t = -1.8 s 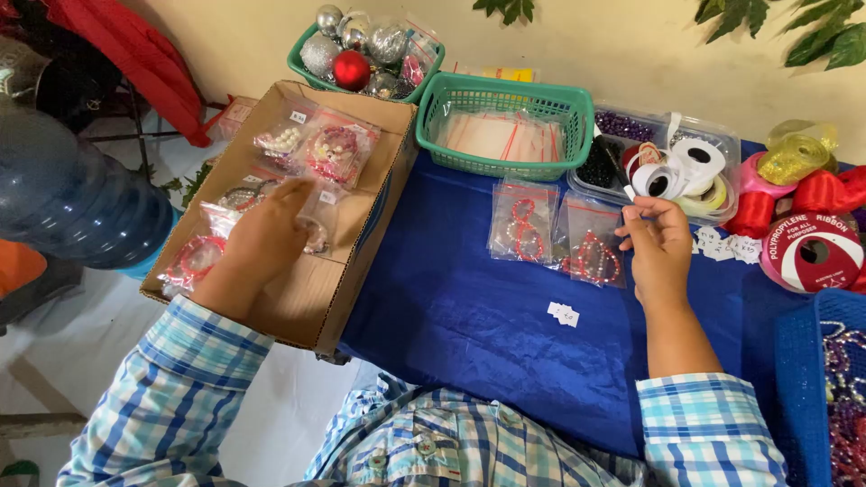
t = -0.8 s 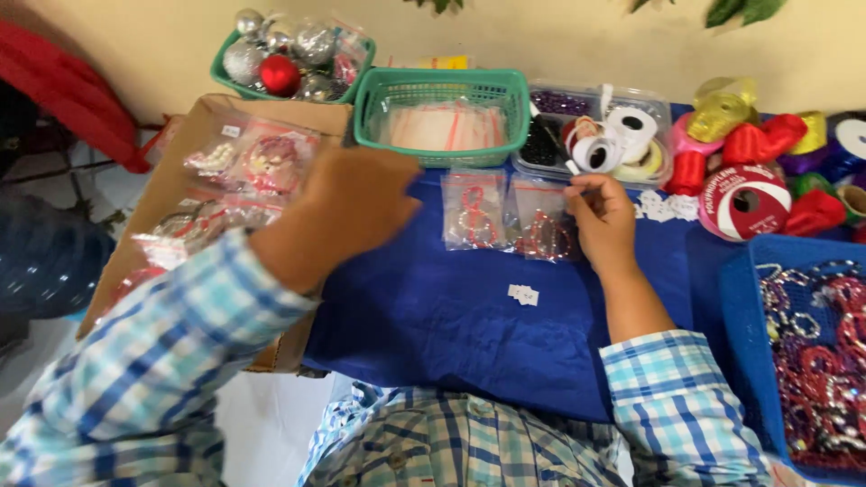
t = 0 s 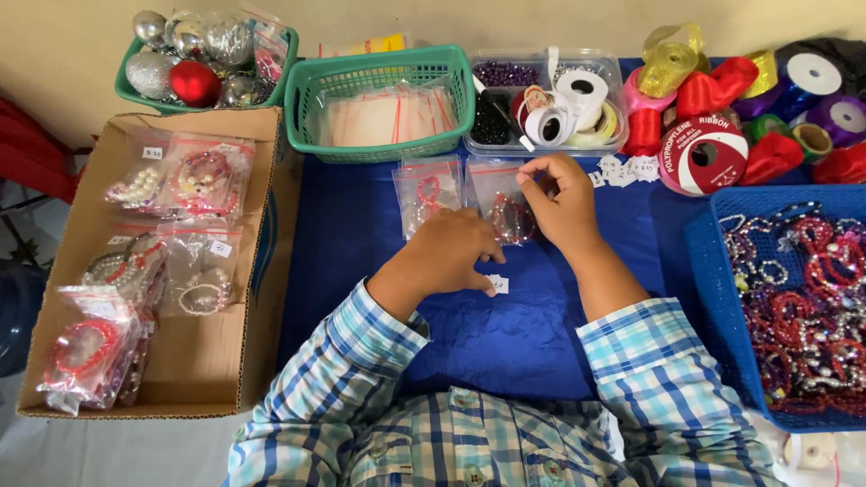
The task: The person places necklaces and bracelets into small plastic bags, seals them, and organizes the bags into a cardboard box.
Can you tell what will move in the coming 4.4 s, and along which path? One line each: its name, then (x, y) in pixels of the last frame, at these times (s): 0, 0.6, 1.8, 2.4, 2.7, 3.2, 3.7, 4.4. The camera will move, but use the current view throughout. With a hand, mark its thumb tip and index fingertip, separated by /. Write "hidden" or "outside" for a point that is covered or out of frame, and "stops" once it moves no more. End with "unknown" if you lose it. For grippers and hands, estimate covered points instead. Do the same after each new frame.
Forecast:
small white price label: (497, 284) (496, 219) (487, 202) (489, 205) (490, 197) (475, 187) (490, 189) (509, 191)
left hand: (487, 297)/(495, 268) (488, 234)/(491, 207) (483, 212)/(486, 181) (483, 212)/(487, 177) (481, 209)/(483, 179) (469, 198)/(471, 180) (471, 211)/(474, 195) (487, 235)/(474, 199)
right hand: (520, 178)/(525, 174) (518, 190)/(523, 184) (493, 209)/(495, 202) (498, 204)/(498, 198) (507, 197)/(506, 193) (511, 202)/(516, 197) (522, 201)/(515, 191) (546, 183)/(546, 181)

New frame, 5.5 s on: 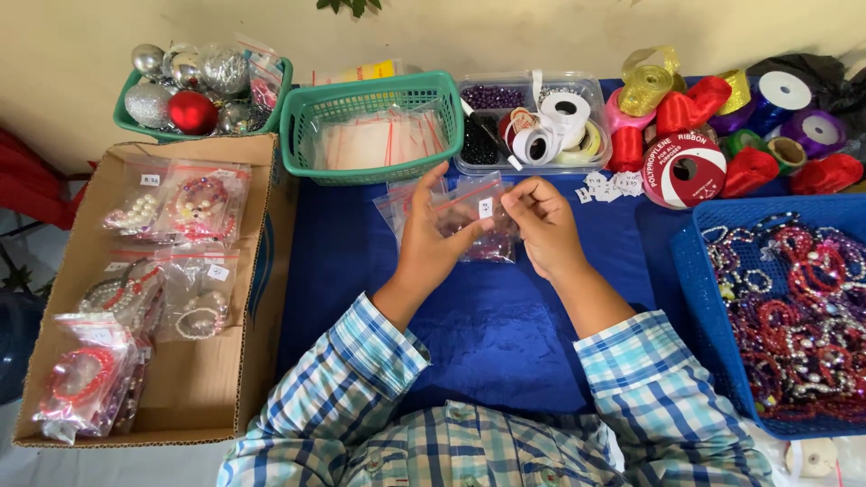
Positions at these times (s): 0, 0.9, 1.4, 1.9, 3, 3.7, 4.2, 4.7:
clear bag with red and silver bracelet: (474, 216) (487, 209) (310, 277) (173, 288) (213, 296) stops
small white price label: (486, 207) (514, 189) (337, 238) (215, 279) (228, 274) stops
small white price label: hidden hidden hidden hidden (539, 202) (528, 197) (502, 204) (497, 206)
left hand: (488, 227)/(444, 164) (482, 230)/(452, 169) (301, 302)/(292, 272) (183, 304)/(176, 278) (437, 250)/(433, 218) (497, 249)/(497, 240) (485, 212)/(484, 200) (489, 215)/(486, 211)
right hand: (509, 199)/(511, 202) (527, 185)/(526, 183) (540, 181)/(524, 189) (538, 182)/(526, 189) (551, 200)/(550, 191) (531, 199)/(534, 191) (511, 207)/(506, 195) (506, 207)/(508, 199)

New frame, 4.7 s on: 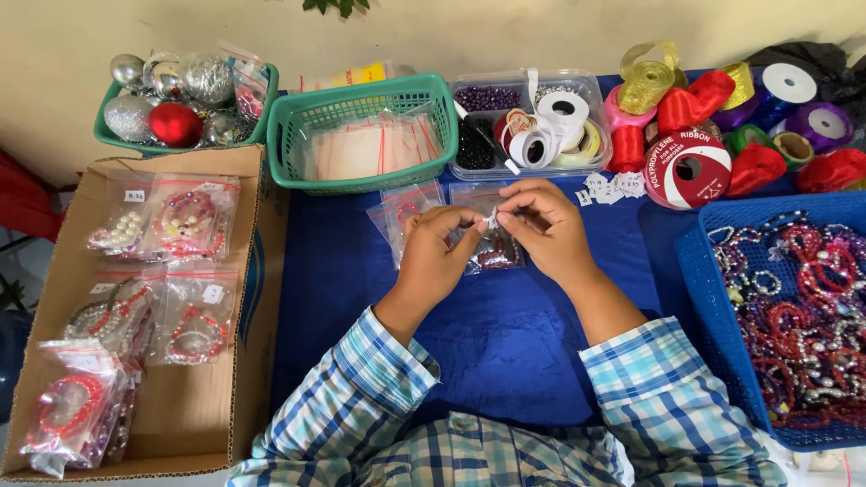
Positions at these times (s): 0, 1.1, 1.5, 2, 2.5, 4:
small white price label: (492, 218) (490, 215) (485, 220) (482, 218) (466, 213) (505, 207)
left hand: (484, 228)/(481, 224) (484, 229)/(480, 222) (483, 229)/(475, 227) (479, 230)/(469, 230) (465, 218)/(455, 221) (475, 233)/(467, 202)
right hand: (502, 218)/(504, 210) (500, 226)/(494, 211) (497, 224)/(490, 216) (497, 222)/(492, 217) (512, 207)/(511, 200) (520, 199)/(521, 195)

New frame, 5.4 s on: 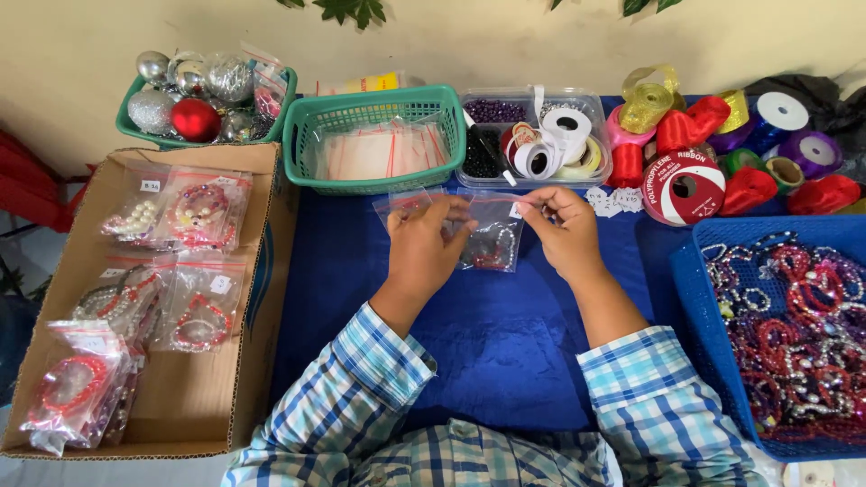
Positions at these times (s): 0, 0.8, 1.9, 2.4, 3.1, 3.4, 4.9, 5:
clear bag with silver and red bracelet: (490, 234) (507, 224) (182, 240) (197, 304) (207, 290) hidden (191, 307) (191, 307)
small white price label: (517, 210) hidden (205, 220) (218, 287) hidden hidden (216, 275) (216, 275)
white price label strip: hidden hidden hidden hidden (548, 211) (548, 210) (499, 216) (495, 217)
left hand: (474, 226)/(465, 212) (500, 230)/(502, 211) (157, 260)/(164, 234) (191, 304)/(155, 276) (226, 311)/(218, 293) (248, 295)/(238, 278) (492, 227)/(482, 207) (491, 229)/(484, 213)
right hand: (520, 209)/(524, 203) (544, 198)/(544, 187) (556, 189)/(541, 187) (552, 189)/(539, 187) (575, 177)/(569, 182) (556, 188)/(558, 188) (513, 215)/(507, 207) (510, 215)/(503, 207)

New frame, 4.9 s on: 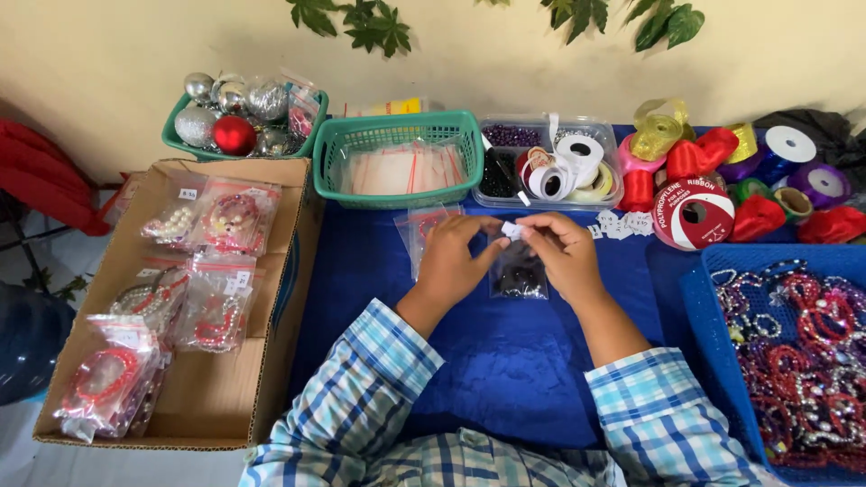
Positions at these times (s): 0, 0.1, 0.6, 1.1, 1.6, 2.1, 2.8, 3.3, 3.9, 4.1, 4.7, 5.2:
white price label strip: (513, 231) (509, 232) (506, 233) (506, 235) (505, 235) (510, 237) (502, 228) (504, 228) (509, 229) (507, 228) (501, 231) (492, 225)
left hand: (506, 241)/(497, 222) (505, 243)/(498, 228) (502, 239)/(498, 232) (498, 242)/(499, 234) (498, 242)/(499, 236) (501, 249)/(499, 242) (501, 244)/(498, 237) (497, 243)/(495, 236) (497, 241)/(496, 231) (496, 240)/(494, 226) (495, 234)/(493, 219) (486, 230)/(490, 213)
right hand: (525, 231)/(520, 223) (523, 231)/(516, 223) (510, 243)/(516, 230) (510, 244)/(514, 228) (510, 243)/(511, 228) (514, 239)/(512, 228) (513, 241)/(510, 231) (510, 239)/(513, 220) (514, 237)/(513, 229) (515, 234)/(513, 228) (516, 237)/(515, 230) (555, 216)/(560, 217)

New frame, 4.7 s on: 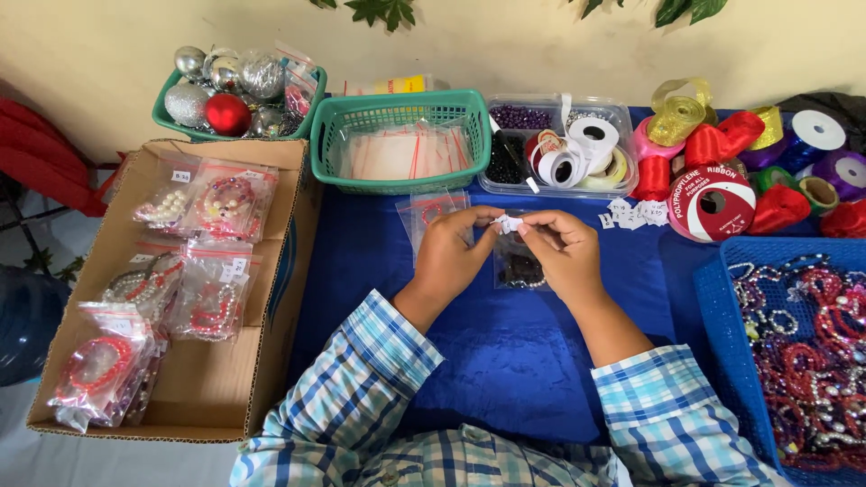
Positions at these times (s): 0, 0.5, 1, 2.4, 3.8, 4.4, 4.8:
left hand: (500, 227)/(499, 211) (491, 222)/(496, 205) (498, 226)/(505, 202) (506, 227)/(495, 190) (497, 226)/(488, 193) (491, 233)/(498, 224) (495, 248)/(493, 245)
right hand: (523, 230)/(521, 222) (564, 208)/(570, 209) (533, 226)/(537, 218) (519, 228)/(517, 219) (519, 229)/(520, 227) (539, 241)/(543, 235) (545, 239)/(538, 241)

